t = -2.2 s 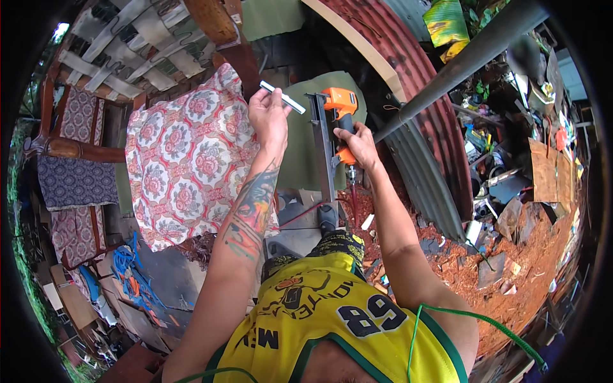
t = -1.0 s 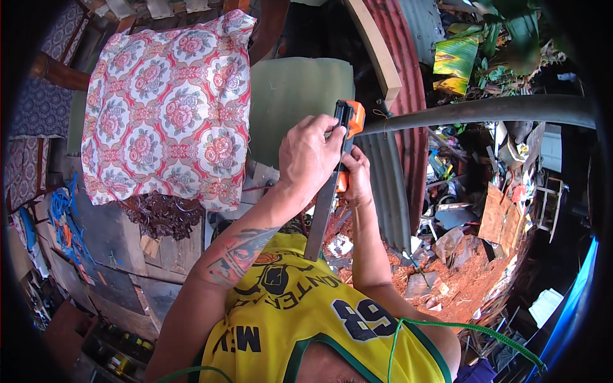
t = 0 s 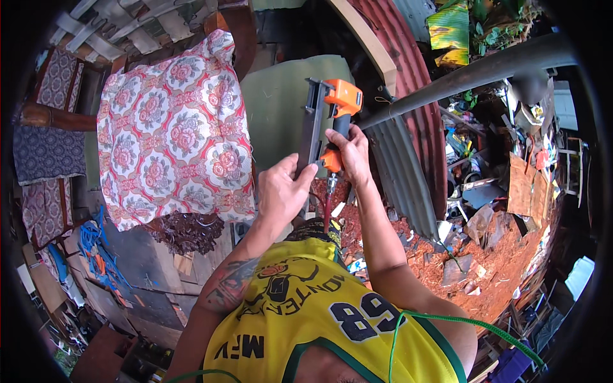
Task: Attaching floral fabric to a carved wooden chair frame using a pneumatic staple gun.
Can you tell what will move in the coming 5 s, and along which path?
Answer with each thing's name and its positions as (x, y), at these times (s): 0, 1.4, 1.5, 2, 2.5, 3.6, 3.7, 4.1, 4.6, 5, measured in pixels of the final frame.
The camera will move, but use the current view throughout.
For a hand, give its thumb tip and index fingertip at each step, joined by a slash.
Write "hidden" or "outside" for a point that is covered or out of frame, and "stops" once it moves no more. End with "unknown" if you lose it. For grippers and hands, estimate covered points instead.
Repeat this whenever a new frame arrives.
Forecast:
orange pneumatic staple gun: (331, 115) (302, 106) (301, 105) (306, 116) (380, 126) (335, 145) (333, 143) (301, 97) (287, 94) (297, 97)
red and white floral fabric: (176, 139) (176, 139) (176, 139) (176, 139) (176, 139) (184, 156) (182, 155) (182, 143) (183, 154) (182, 156)
left hand: (307, 168)/(302, 162) (276, 85)/(280, 80) (275, 85)/(280, 79) (270, 91)/(277, 88) (180, 152)/(173, 135) (219, 159)/(221, 143) (220, 160)/(221, 143) (221, 160)/(220, 140) (221, 160)/(221, 140) (225, 162)/(225, 142)
right hand: (329, 130)/(336, 128) (281, 139)/(308, 135) (279, 138)/(305, 137) (321, 118)/(311, 131) (379, 121)/(374, 122) (318, 161)/(325, 152) (317, 161)/(321, 148) (306, 114)/(309, 86) (291, 108)/(287, 85) (240, 159)/(259, 157)

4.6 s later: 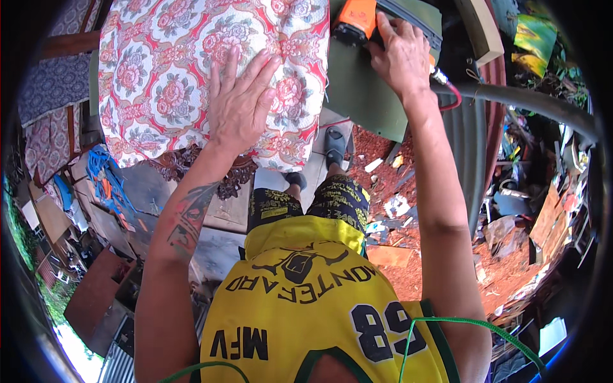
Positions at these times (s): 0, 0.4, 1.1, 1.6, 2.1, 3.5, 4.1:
orange pneumatic staple gun: (375, 25) (387, 34) stops
left hand: (271, 87)/(276, 59) (275, 90)/(281, 64) (275, 90)/(277, 61) (270, 119)/(283, 85) (275, 97)/(269, 62) (271, 94)/(265, 62) (279, 95)/(279, 61)
right hand: (379, 43)/(382, 15) (300, 90)/(325, 93) (295, 101)/(293, 89) (297, 106)/(292, 95) (299, 106)/(291, 90) (295, 112)/(288, 82) (296, 104)/(290, 79)

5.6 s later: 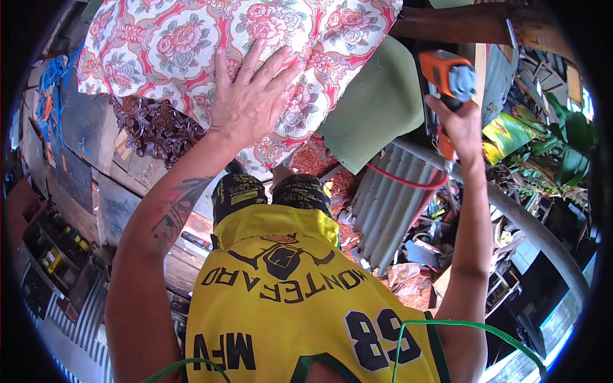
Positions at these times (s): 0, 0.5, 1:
orange pneumatic staple gun: (444, 91) (367, 89) (354, 82)
red and white floral fabric: (235, 53) (234, 61) (231, 84)
left hand: (280, 96)/(299, 65) (286, 93)/(300, 61) (256, 112)/(252, 37)
right hand: (431, 102)/(437, 103) (356, 115)/(363, 95) (348, 107)/(350, 89)

